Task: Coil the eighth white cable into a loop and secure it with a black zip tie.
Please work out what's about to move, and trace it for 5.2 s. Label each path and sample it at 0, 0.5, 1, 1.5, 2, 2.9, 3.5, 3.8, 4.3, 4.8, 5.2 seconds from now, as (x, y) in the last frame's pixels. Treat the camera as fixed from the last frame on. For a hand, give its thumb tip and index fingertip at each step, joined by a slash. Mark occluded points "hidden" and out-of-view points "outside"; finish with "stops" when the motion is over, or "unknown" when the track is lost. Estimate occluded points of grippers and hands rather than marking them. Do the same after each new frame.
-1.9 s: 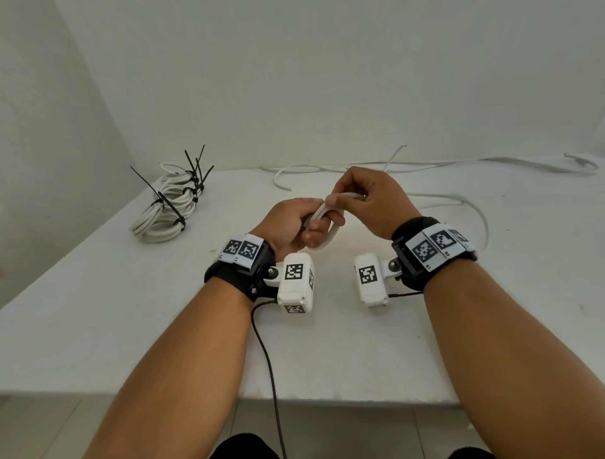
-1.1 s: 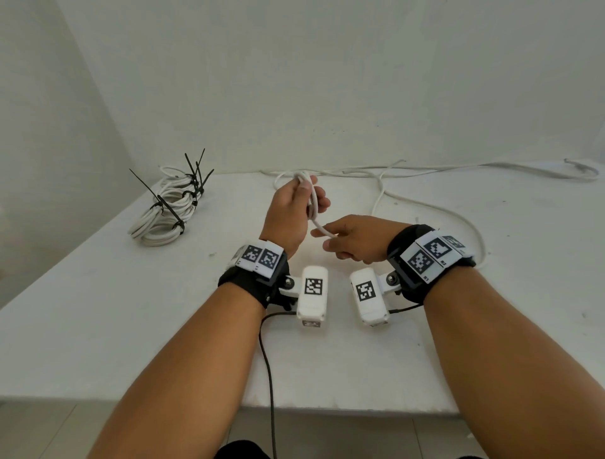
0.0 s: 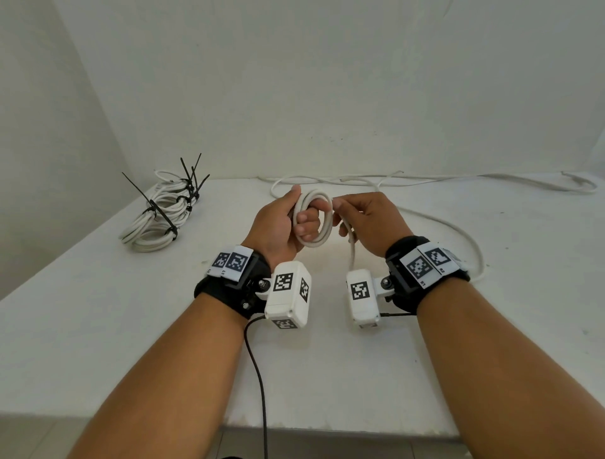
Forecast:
white cable (eighth): (314, 218) (321, 211) (316, 218) (319, 233) (312, 211) (329, 224) (486, 245) (563, 269) (549, 266) (499, 242) (405, 236)
black zip tie: hidden hidden hidden hidden hidden hidden hidden hidden outside outside (455, 222)
left hand: (298, 187)/(327, 208) (297, 187)/(320, 211) (298, 188)/(302, 205) (305, 214)/(324, 222) (295, 193)/(297, 203) (331, 183)/(335, 193) (495, 205)/(482, 219) (570, 230)/(552, 243) (558, 227)/(538, 239) (505, 202)/(486, 213) (411, 201)/(396, 210)
right hand: (335, 198)/(332, 222) (332, 197)/(326, 211) (316, 205)/(319, 215) (328, 218)/(338, 230) (314, 207)/(313, 236) (335, 210)/(341, 231) (511, 222)/(510, 259) outside outside outside (462, 212)/(467, 207)

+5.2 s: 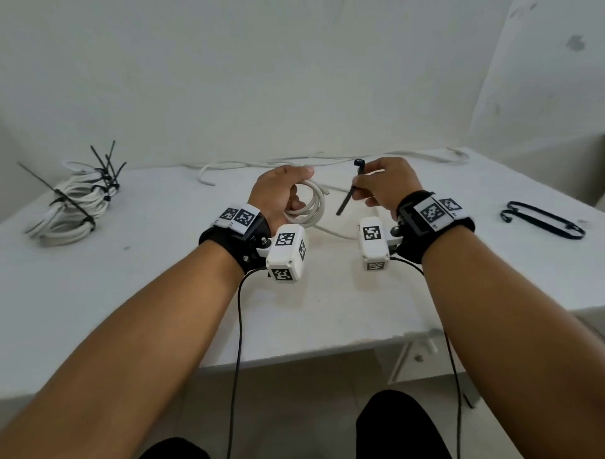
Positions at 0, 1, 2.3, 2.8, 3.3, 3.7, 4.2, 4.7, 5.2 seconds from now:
white cable (eighth): (308, 203) (275, 214) (274, 228) (276, 228) (276, 221) (285, 224) (287, 209) (290, 218) (284, 207)
black zip tie: (351, 188) (280, 204) (279, 201) (283, 203) (285, 200) (296, 191) (300, 178) stops
left hand: (310, 172)/(298, 180) (273, 187)/(264, 196) (277, 199)/(271, 205) (280, 200)/(275, 207) (282, 193)/(280, 200) (289, 187)/(288, 206) (275, 178)/(290, 195) (289, 182)/(289, 197) (277, 177)/(286, 194)
right hand: (354, 179)/(359, 174) (293, 206)/(275, 189) (281, 190)/(285, 185) (282, 194)/(277, 189) (283, 179)/(283, 183) (312, 166)/(309, 178) (303, 161)/(297, 178) (299, 163)/(293, 183) (294, 164)/(288, 182)

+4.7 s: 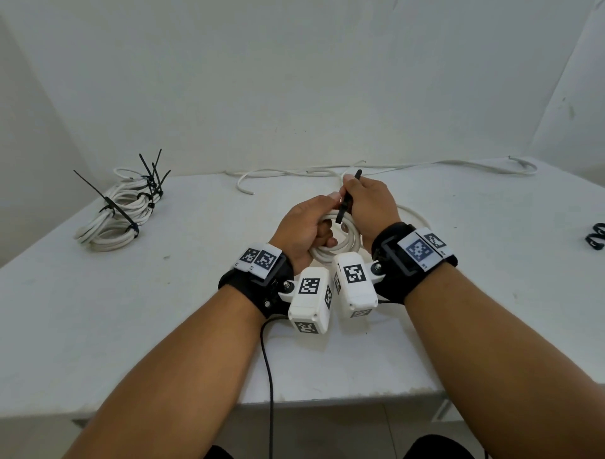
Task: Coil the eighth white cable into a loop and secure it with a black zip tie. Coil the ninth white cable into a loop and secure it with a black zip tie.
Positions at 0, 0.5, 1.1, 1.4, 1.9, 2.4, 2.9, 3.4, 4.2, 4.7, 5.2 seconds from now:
white cable (eighth): (337, 237) (330, 224) (97, 231) (89, 252) (72, 272) (76, 266) (81, 261) stops
white cable (ninth): (310, 172) (310, 172) (310, 172) (310, 172) (310, 172) (310, 172) (308, 171) (300, 170) (291, 182) (267, 198) (287, 219)
black zip tie: (348, 197) (343, 194) hidden hidden hidden hidden (97, 227) stops
left hand: (336, 197)/(336, 213) (324, 191)/(334, 210) (105, 240)/(98, 226) (104, 266)/(95, 247) (111, 243)/(100, 246) (236, 191)/(239, 188) (248, 198)/(238, 200) (225, 200)/(222, 207) (263, 203)/(269, 206) (255, 182)/(264, 180) (269, 214)/(277, 223)
right hand: (347, 175)/(340, 197) (341, 177)/(335, 196) (232, 265)/(265, 236) (243, 268)/(263, 231) (242, 277)/(269, 231) (244, 276)/(275, 224) (241, 275)/(273, 220) (242, 276)/(273, 221) (295, 181)/(289, 164) (265, 211)/(273, 232) (276, 223)/(294, 219)

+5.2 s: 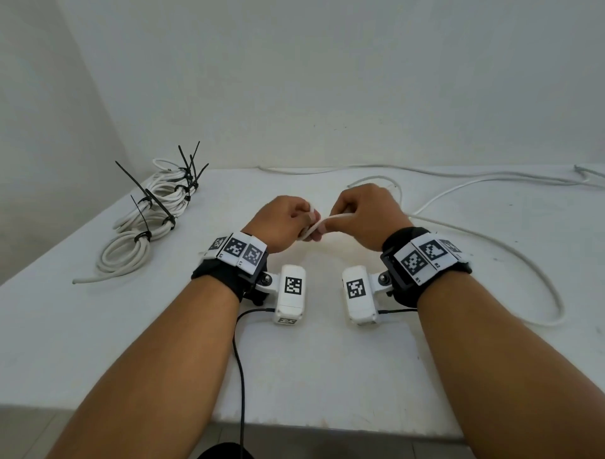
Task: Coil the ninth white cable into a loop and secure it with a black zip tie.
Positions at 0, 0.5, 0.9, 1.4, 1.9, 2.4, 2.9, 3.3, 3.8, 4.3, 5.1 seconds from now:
white cable (ninth): (326, 221) (312, 191) (290, 199) (307, 221) (314, 210) (283, 189) (317, 217) (318, 218) (314, 200) (290, 180) (317, 211)
left hand: (309, 215)/(317, 225) (297, 184)/(308, 194) (275, 176)/(285, 171) (298, 218)/(307, 229) (306, 201)/(329, 212) (272, 175)/(290, 170) (315, 208)/(320, 227) (312, 197)/(320, 220) (299, 177)/(324, 192) (273, 165)/(283, 155) (311, 189)/(321, 224)
right hand: (318, 226)/(337, 223) (328, 179)/(328, 197) (306, 222)/(297, 231) (307, 228)/(306, 231) (331, 188)/(337, 202) (314, 225)/(306, 233) (318, 224)/(319, 233) (320, 207)/(336, 212) (339, 175)/(343, 196) (319, 225)/(307, 206) (326, 198)/(332, 205)

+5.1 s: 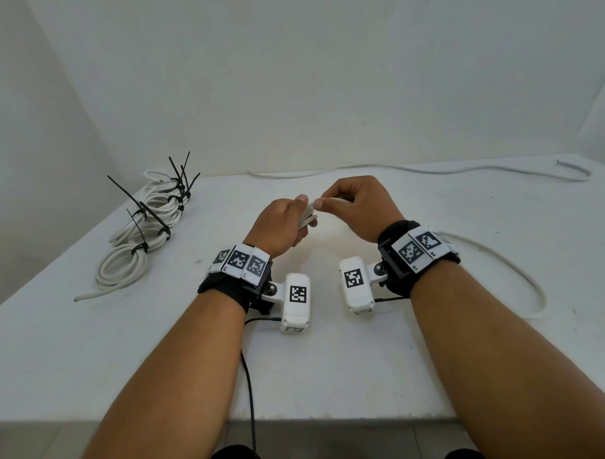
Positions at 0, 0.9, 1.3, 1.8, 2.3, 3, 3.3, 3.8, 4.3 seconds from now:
white cable (ninth): (308, 215) (296, 201) (303, 217) (301, 200) (284, 193) (310, 207) (313, 239) (306, 244) (310, 215)
left hand: (301, 194)/(313, 226) (294, 197)/(307, 204) (305, 214)/(306, 233) (282, 178)/(301, 200) (274, 181)/(286, 173) (309, 208)/(314, 224) (304, 187)/(316, 227) (287, 166)/(298, 195) (296, 188)/(306, 203)
right hand: (317, 201)/(322, 208) (305, 238)/(327, 253) (313, 220)/(314, 237) (324, 203)/(324, 219) (318, 227)/(306, 236) (313, 222)/(318, 227) (305, 220)/(311, 217) (297, 208)/(296, 216) (313, 191)/(305, 186)

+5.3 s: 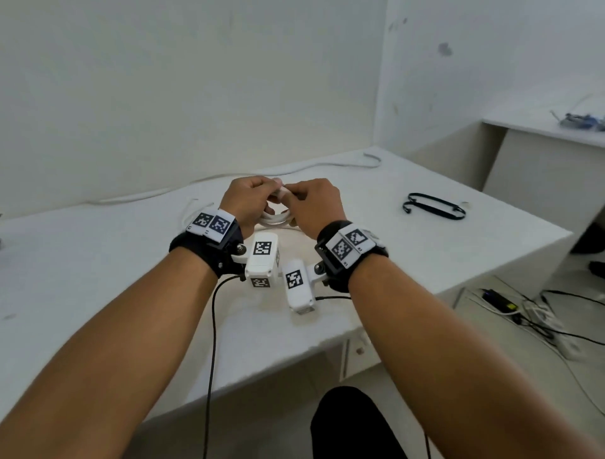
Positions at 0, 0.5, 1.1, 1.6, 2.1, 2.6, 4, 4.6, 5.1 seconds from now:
white cable (ninth): (275, 208) (321, 212) (307, 212) (238, 219) (189, 244) (189, 244) (181, 243) stops
black zip tie: hidden (407, 208) (388, 201) (276, 198) (213, 194) (230, 211) (176, 231) (168, 218) (180, 212)
left hand: (281, 180)/(284, 190) (320, 187)/(327, 194) (306, 188)/(311, 195) (235, 195)/(240, 203) (189, 220)/(189, 226) (188, 218)/(181, 227) (173, 218)/(177, 216) (168, 220)/(173, 220) (177, 212)/(178, 217)
right hand: (280, 189)/(276, 196) (408, 197)/(410, 205) (367, 190)/(367, 194) (277, 174)/(273, 172) (208, 184)/(208, 189) (235, 202)/(232, 204) (187, 260)/(171, 240) (164, 234)/(172, 229) (179, 201)/(179, 212)

